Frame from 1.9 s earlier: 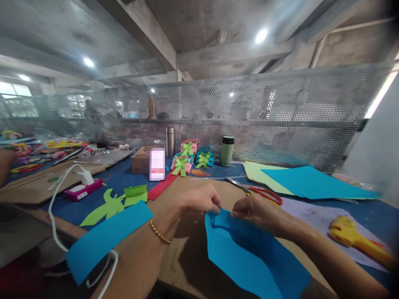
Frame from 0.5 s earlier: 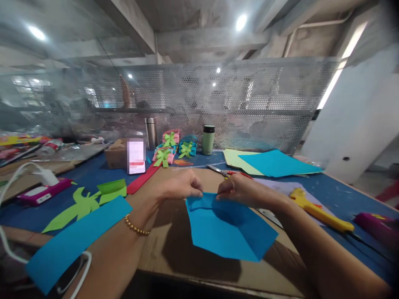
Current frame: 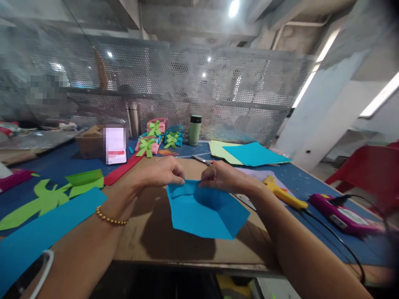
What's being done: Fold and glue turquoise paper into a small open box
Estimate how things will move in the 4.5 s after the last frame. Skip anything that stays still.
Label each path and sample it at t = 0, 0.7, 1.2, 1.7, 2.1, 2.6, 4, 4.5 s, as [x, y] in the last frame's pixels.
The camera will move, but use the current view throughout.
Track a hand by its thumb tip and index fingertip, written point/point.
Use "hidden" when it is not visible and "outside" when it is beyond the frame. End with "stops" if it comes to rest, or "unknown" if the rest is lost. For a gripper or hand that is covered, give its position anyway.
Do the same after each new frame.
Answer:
folded turquoise paper: [206, 209] [211, 220] [210, 216] [209, 209] [208, 219] [206, 221] [207, 228] [207, 225]
left hand: [182, 184]/[180, 188] [185, 189]/[181, 194] [184, 188]/[181, 191] [184, 187]/[181, 191] [184, 190]/[181, 193] [190, 195]/[192, 196] [191, 205]/[176, 196] [185, 199]/[173, 194]
right hand: [202, 186]/[207, 190] [195, 187]/[202, 193] [200, 187]/[209, 190] [204, 185]/[211, 187] [198, 185]/[211, 190] [199, 192]/[207, 198] [193, 194]/[201, 200] [195, 193]/[204, 197]

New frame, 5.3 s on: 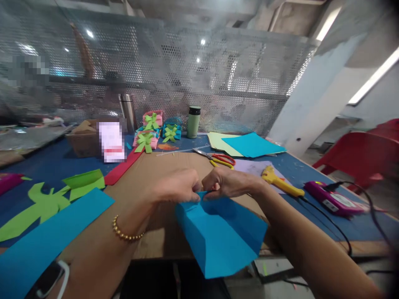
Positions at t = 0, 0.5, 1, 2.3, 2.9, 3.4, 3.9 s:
folded turquoise paper: [221, 234] [213, 228] [214, 226] [211, 224] [209, 222] [211, 225] [212, 220]
right hand: [204, 200]/[210, 201] [201, 194]/[206, 195] [208, 197]/[216, 197] [204, 183]/[210, 190] [205, 193]/[207, 193] [207, 193]/[208, 193] [208, 191]/[209, 192]

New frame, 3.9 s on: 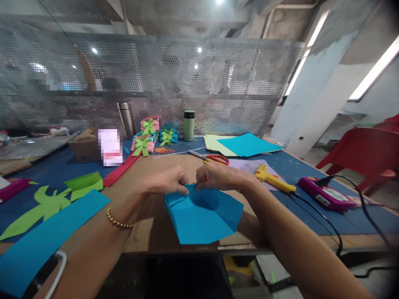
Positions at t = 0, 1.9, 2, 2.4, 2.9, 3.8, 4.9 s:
folded turquoise paper: [202, 214] [206, 199] [207, 199] [205, 203] [198, 216] [194, 182] [201, 193]
left hand: [189, 194]/[177, 192] [177, 188]/[170, 190] unknown
right hand: [198, 188]/[200, 189] [200, 186]/[205, 187] [200, 186]/[205, 188] [198, 186]/[203, 189] [193, 190]/[197, 191] [201, 155]/[202, 160] [199, 172]/[200, 177]

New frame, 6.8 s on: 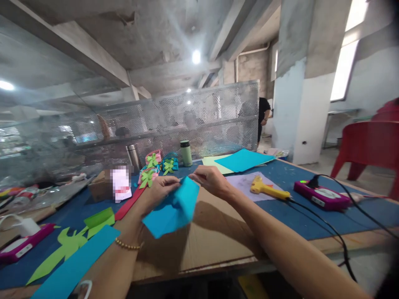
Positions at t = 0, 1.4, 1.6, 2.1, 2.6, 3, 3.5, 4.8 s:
folded turquoise paper: [175, 209] [185, 199] [186, 201] [183, 205] [181, 205] [179, 206] [176, 205] [181, 217]
left hand: [175, 178]/[174, 183] [177, 178]/[184, 171] [179, 180]/[186, 174] [181, 180]/[187, 181] [181, 180]/[186, 186] [180, 179]/[185, 185] [177, 176]/[182, 181] [181, 179]/[181, 189]
right hand: [191, 176]/[196, 182] [196, 164]/[196, 167] [189, 174]/[188, 173] [189, 184]/[187, 179] [188, 182]/[187, 180] [187, 183]/[186, 180] [193, 171]/[191, 175] [188, 178]/[196, 186]

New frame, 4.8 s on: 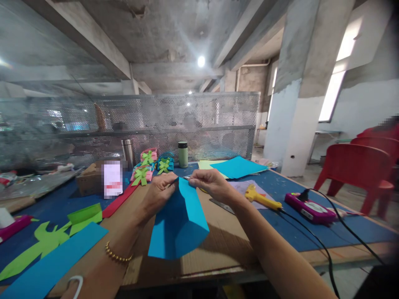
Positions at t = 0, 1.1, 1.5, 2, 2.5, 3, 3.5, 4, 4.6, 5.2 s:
folded turquoise paper: [178, 221] [170, 230] [172, 226] [169, 224] [167, 218] [169, 225] [171, 234] [177, 216] [195, 233] [201, 214]
left hand: [181, 181]/[179, 191] [190, 193]/[189, 202] [185, 191]/[188, 195] [182, 191]/[182, 197] [179, 184]/[175, 194] [183, 189]/[183, 197] [187, 198]/[171, 205] [176, 191]/[176, 195] [179, 196]/[174, 202] [181, 194]/[181, 191]
right hand: [189, 181]/[195, 190] [184, 189]/[188, 191] [187, 185]/[192, 188] [187, 185]/[194, 191] [189, 187]/[194, 192] [189, 185]/[191, 192] [185, 193]/[190, 195] [191, 182]/[197, 188] [181, 203]/[181, 200] [189, 186]/[191, 188]

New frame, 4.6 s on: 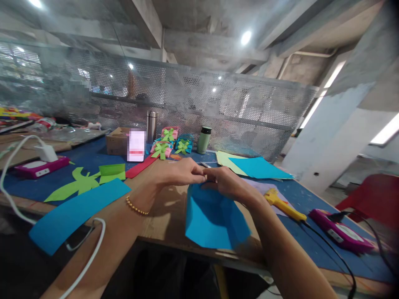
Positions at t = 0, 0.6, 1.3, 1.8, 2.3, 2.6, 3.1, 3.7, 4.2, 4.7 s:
folded turquoise paper: [215, 218] [228, 203] [226, 203] [215, 201] [219, 201] [218, 203] [220, 209] [227, 205] [227, 201] [223, 204]
left hand: [206, 180]/[200, 184] [212, 178]/[211, 175] [213, 172]/[212, 172] [208, 158]/[207, 174] [212, 171]/[207, 176] [214, 173]/[207, 177] [213, 174]/[205, 176] [211, 180]/[211, 178] stops
right hand: [203, 186]/[203, 184] [219, 173]/[219, 175] [220, 170]/[222, 175] [213, 174]/[220, 178] [206, 174]/[214, 180] [204, 177]/[208, 180] [206, 176]/[215, 180] [206, 180]/[208, 182] stops

